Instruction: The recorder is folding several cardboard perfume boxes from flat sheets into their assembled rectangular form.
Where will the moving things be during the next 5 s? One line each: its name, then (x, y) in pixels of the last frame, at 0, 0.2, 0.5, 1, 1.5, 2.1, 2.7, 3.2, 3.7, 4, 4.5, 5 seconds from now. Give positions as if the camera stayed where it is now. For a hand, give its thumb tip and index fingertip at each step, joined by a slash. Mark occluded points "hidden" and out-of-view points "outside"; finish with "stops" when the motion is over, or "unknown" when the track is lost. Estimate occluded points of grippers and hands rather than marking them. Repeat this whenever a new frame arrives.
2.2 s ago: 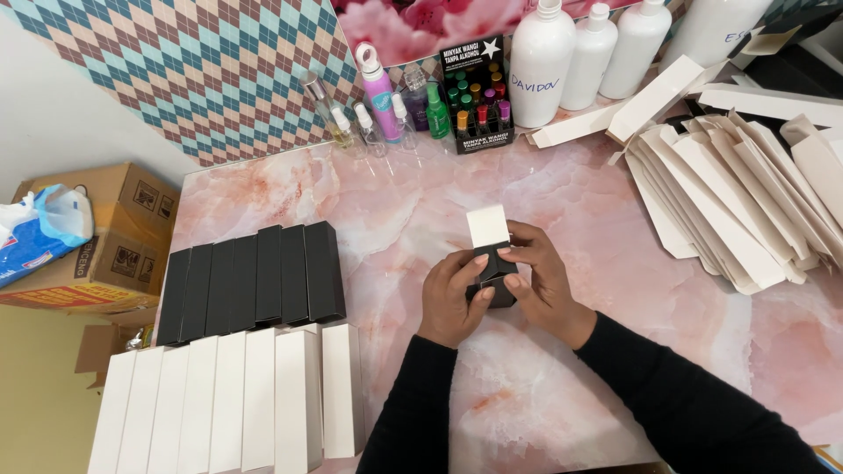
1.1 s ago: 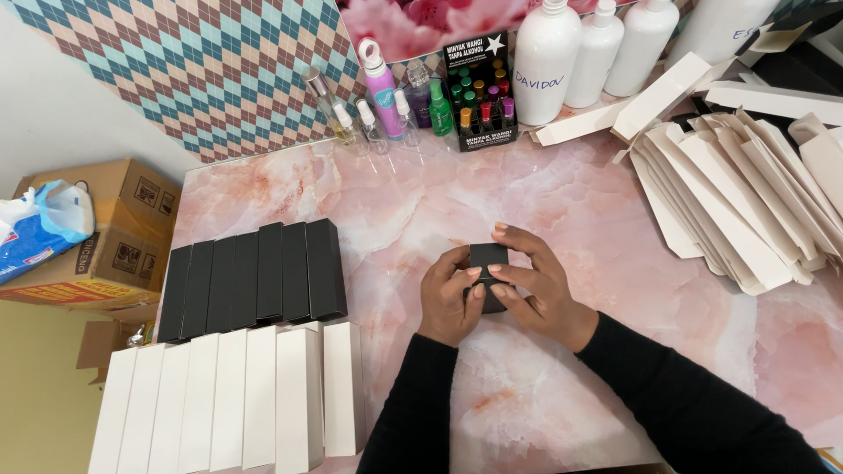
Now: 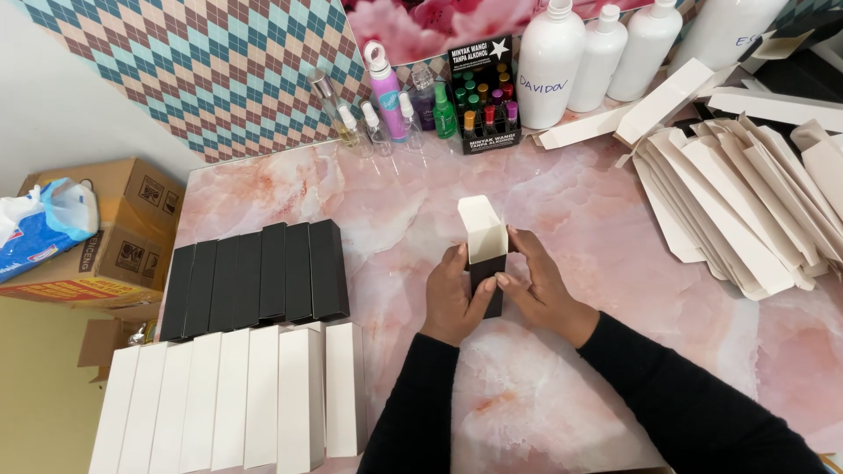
black cardboard perfume box: (486, 263) (484, 270) (483, 274) (484, 278) (481, 279) (482, 279) (465, 272) (472, 271) (503, 293) (507, 282) (481, 259) (476, 265)
left hand: (498, 280)/(467, 237) (493, 292)/(476, 248) (491, 295)/(478, 261) (493, 293)/(461, 272) (493, 293)/(470, 270) (492, 294)/(478, 277) (454, 280)/(449, 263) (440, 243)/(422, 215) (476, 254)/(477, 232) (503, 273)/(482, 223) (463, 249)/(443, 216) (450, 242)/(458, 222)
right hand: (499, 274)/(506, 225) (499, 287)/(491, 249) (492, 287)/(486, 268) (494, 286)/(495, 266) (495, 286)/(489, 274) (495, 280)/(493, 273) (483, 292)/(475, 256) (475, 291)/(482, 220) (496, 254)/(497, 229) (516, 231)/(514, 220) (480, 264)/(486, 217) (479, 283)/(514, 201)

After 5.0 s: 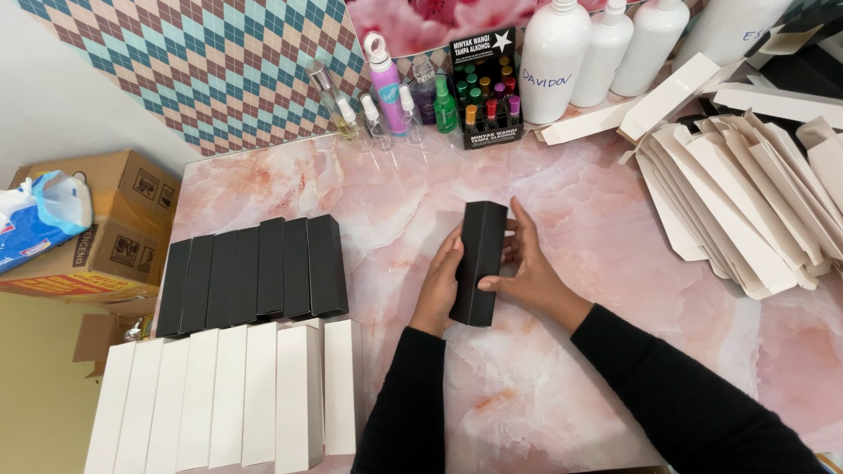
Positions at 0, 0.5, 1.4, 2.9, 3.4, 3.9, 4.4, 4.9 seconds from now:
black cardboard perfume box: (478, 263) (456, 244) (466, 212) (498, 233) (512, 243) (512, 241) (514, 239) (480, 214)
left hand: (451, 240)/(460, 220) (445, 235)/(425, 211) (466, 241)/(455, 212) (479, 247)/(485, 231) (482, 254)/(494, 248) (500, 272)/(491, 229) (510, 288)/(504, 247) (477, 250)/(467, 223)
right hand: (481, 282)/(517, 199) (482, 273)/(494, 207) (484, 269)/(486, 238) (495, 278)/(549, 190) (561, 200)/(543, 196) (538, 208)/(537, 186) (520, 228)/(545, 185) (485, 256)/(491, 210)

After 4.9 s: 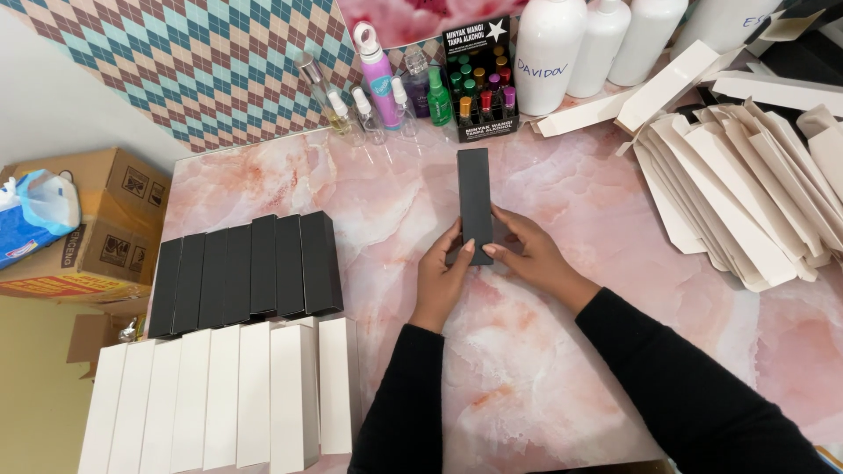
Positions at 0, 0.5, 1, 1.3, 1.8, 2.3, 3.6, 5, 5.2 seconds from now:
black cardboard perfume box: (476, 207) (446, 218) (433, 237) (433, 253) (435, 323) (386, 276) (335, 259) (350, 257) (350, 257)
left hand: (472, 244)/(462, 216) (470, 252)/(462, 221) (486, 285)/(451, 234) (457, 290)/(447, 251) (448, 372)/(447, 337) (421, 334)/(415, 297) (416, 310)/(364, 290) (595, 316)/(582, 266) (685, 290)/(679, 235)
right hand: (481, 250)/(487, 203) (480, 254)/(471, 225) (477, 257)/(461, 244) (465, 280)/(454, 250) (457, 299)/(461, 257) (407, 273)/(418, 235) (346, 249)/(348, 217) (536, 304)/(535, 295) (604, 268)/(600, 252)

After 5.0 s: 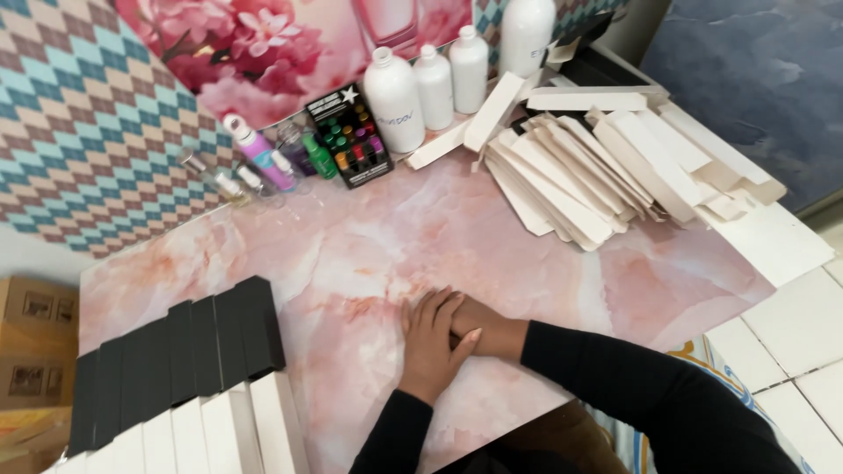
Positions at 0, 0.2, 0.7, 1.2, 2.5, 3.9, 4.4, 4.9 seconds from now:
white cardboard perfume box: hidden hidden (563, 192) (558, 196) (425, 330) (421, 324) (401, 323) (420, 315)
left hand: (483, 333)/(463, 295) (538, 293)/(521, 252) (560, 191)/(556, 175) (547, 195)/(537, 183) (422, 319)/(409, 292) (411, 310)/(387, 287) (388, 306)/(364, 279) (407, 307)/(359, 278)
right hand: (436, 337)/(437, 329) (482, 292)/(479, 279) (543, 235)/(546, 207) (534, 234)/(545, 213) (433, 290)/(436, 282) (426, 306)/(432, 289) (402, 307)/(394, 290) (401, 291)/(407, 253)

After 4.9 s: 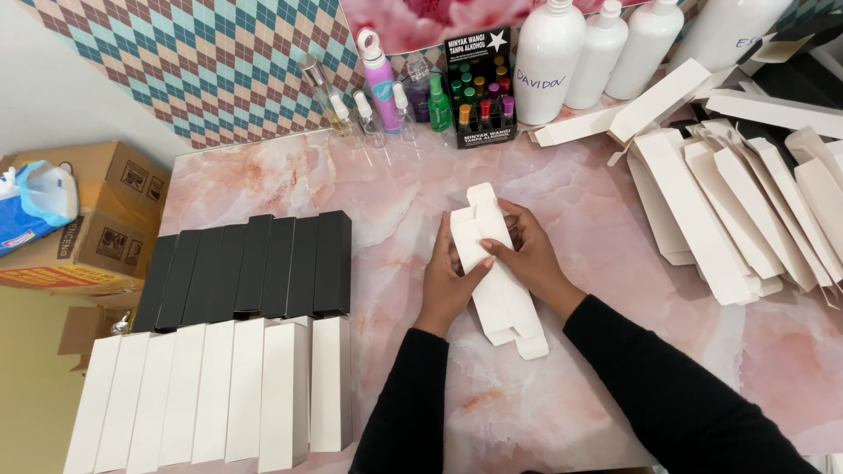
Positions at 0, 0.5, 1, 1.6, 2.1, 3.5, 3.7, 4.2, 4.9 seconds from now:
white cardboard perfume box: (498, 274) (495, 281) (494, 286) (500, 295) (490, 304) (488, 303) (490, 290) (484, 245) (469, 257)
left hand: (489, 262)/(442, 214) (488, 268)/(454, 214) (493, 269)/(455, 215) (479, 251)/(479, 252) (480, 249)/(472, 249) (484, 249)/(471, 245) (470, 241)/(457, 235) (474, 244)/(460, 215) (471, 244)/(458, 225)
right hand: (483, 243)/(500, 201) (486, 244)/(508, 203) (504, 230)/(504, 231) (490, 244)/(495, 216) (487, 243)/(490, 245) (489, 243)/(489, 239) (489, 243)/(492, 224) (503, 224)/(512, 209) (487, 249)/(485, 248)

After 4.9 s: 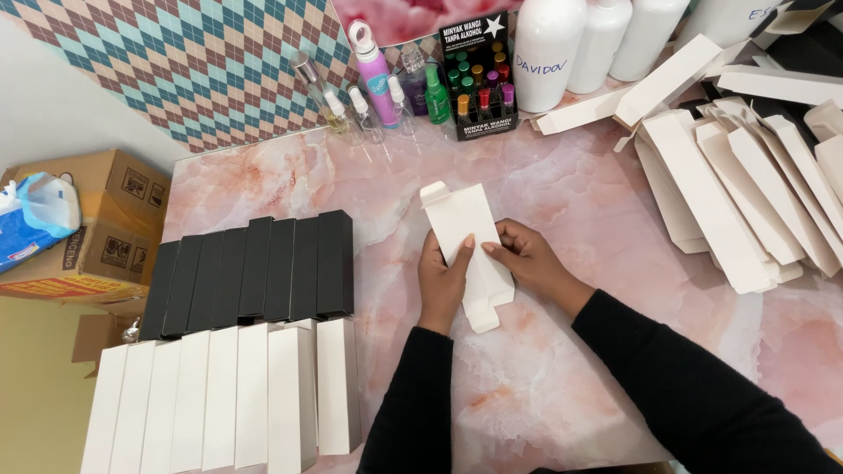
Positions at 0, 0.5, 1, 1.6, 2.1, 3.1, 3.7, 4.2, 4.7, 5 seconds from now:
white cardboard perfume box: (469, 253) (491, 267) (496, 288) (502, 293) (505, 292) (494, 277) (480, 214) (439, 222) (463, 229) (503, 228)
left hand: (470, 240)/(456, 220) (497, 255)/(487, 241) (485, 250)/(466, 229) (470, 243)/(468, 227) (473, 243)/(470, 235) (479, 245)/(473, 230) (501, 257)/(453, 211) (450, 241)/(422, 221) (451, 237)/(403, 218) (456, 242)/(448, 212)
right hand: (487, 244)/(485, 243) (505, 221)/(503, 202) (490, 237)/(493, 242) (491, 240)/(498, 247) (485, 245)/(495, 245) (491, 240)/(500, 234) (518, 232)/(506, 223) (511, 230)/(498, 230) (471, 277)/(489, 215) (506, 250)/(512, 231)

